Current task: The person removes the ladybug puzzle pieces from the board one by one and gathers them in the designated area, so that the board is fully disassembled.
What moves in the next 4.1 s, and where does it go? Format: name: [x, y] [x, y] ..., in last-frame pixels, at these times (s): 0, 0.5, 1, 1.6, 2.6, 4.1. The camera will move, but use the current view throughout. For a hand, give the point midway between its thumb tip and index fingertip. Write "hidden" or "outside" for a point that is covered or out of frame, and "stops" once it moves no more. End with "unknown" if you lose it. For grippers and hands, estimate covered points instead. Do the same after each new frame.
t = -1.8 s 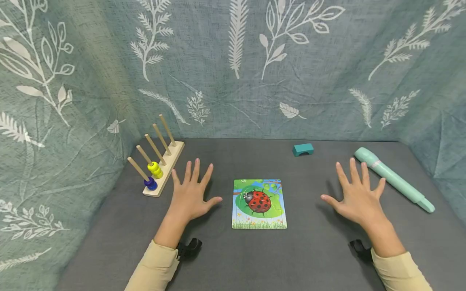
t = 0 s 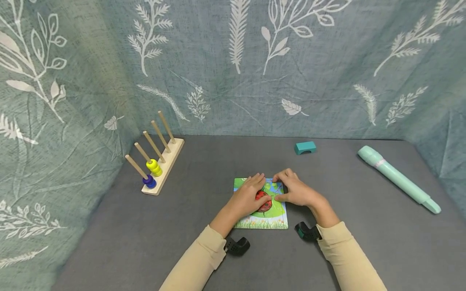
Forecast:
blue and green corner puzzle piece: [275, 186] [275, 185] [274, 186] [274, 186] [339, 176] [355, 176]
right hand: [263, 189] [264, 188] [264, 186] [266, 184] [329, 174] [345, 168]

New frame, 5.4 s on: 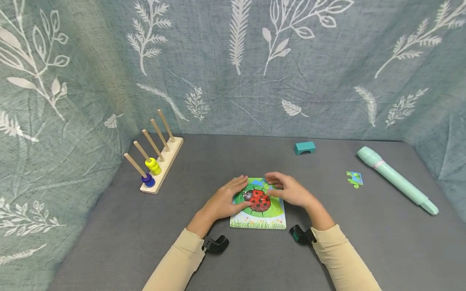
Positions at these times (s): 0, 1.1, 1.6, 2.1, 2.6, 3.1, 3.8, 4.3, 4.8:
blue, green and red edge puzzle piece: [257, 185] [257, 185] [257, 186] [267, 180] [299, 172] [328, 172] stops
right hand: [255, 181] [251, 186] [251, 185] [259, 180] [291, 171] [319, 172] [322, 173] [317, 168] [284, 172]

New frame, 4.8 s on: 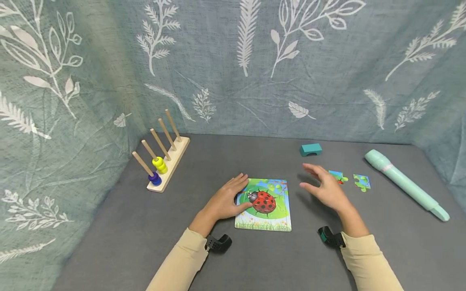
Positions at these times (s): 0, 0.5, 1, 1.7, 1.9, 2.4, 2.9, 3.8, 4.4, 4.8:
green corner puzzle piece: hidden [249, 187] [249, 187] [250, 187] [250, 187] [249, 187] [250, 187] [260, 183] [298, 173] [310, 172]
right hand: [290, 173] [256, 181] [244, 190] [243, 192] [242, 192] [243, 188] [241, 187] [251, 181] [289, 171] [302, 170]

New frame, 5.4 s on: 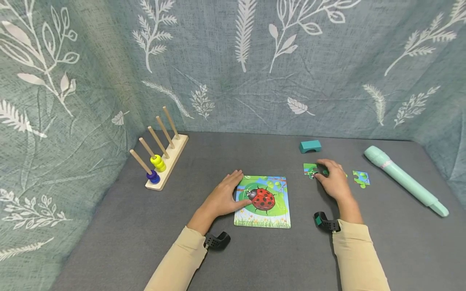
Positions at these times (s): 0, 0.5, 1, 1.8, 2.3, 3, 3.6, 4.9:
red and light green edge puzzle piece: [275, 200] [275, 200] [275, 200] [275, 199] [276, 199] [277, 196] [317, 191] [364, 198]
left hand: [237, 186] [240, 188] [251, 203] [251, 204] unknown
right hand: [305, 166] [297, 167] [273, 191] [269, 199] [269, 199] [271, 193] [309, 190] [355, 198]

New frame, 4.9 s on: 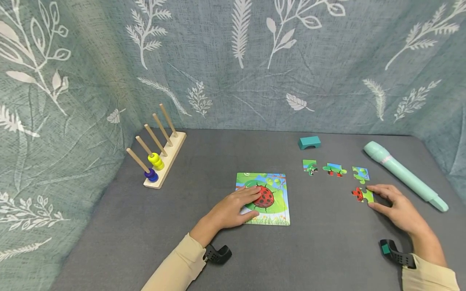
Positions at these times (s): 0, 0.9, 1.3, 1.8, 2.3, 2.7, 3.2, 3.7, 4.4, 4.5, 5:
red black-spotted puzzle piece: [263, 197] [263, 197] [263, 197] [263, 197] [261, 196] [262, 196] [261, 194] [262, 194] [294, 188] [302, 188] [333, 186]
right hand: [354, 193] [346, 186] [317, 185] [272, 188] [255, 192] [254, 196] [253, 194] [254, 192] [286, 186] [294, 186] [323, 185]

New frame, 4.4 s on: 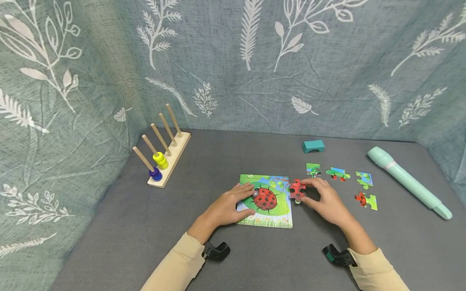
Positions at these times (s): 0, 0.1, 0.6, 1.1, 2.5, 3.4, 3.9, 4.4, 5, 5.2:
red black-spotted puzzle piece: [297, 191] [305, 191] [336, 190] [341, 193] stops
right hand: [290, 189] [298, 188] [326, 188] [331, 192] [314, 190] [248, 195] [243, 198] stops

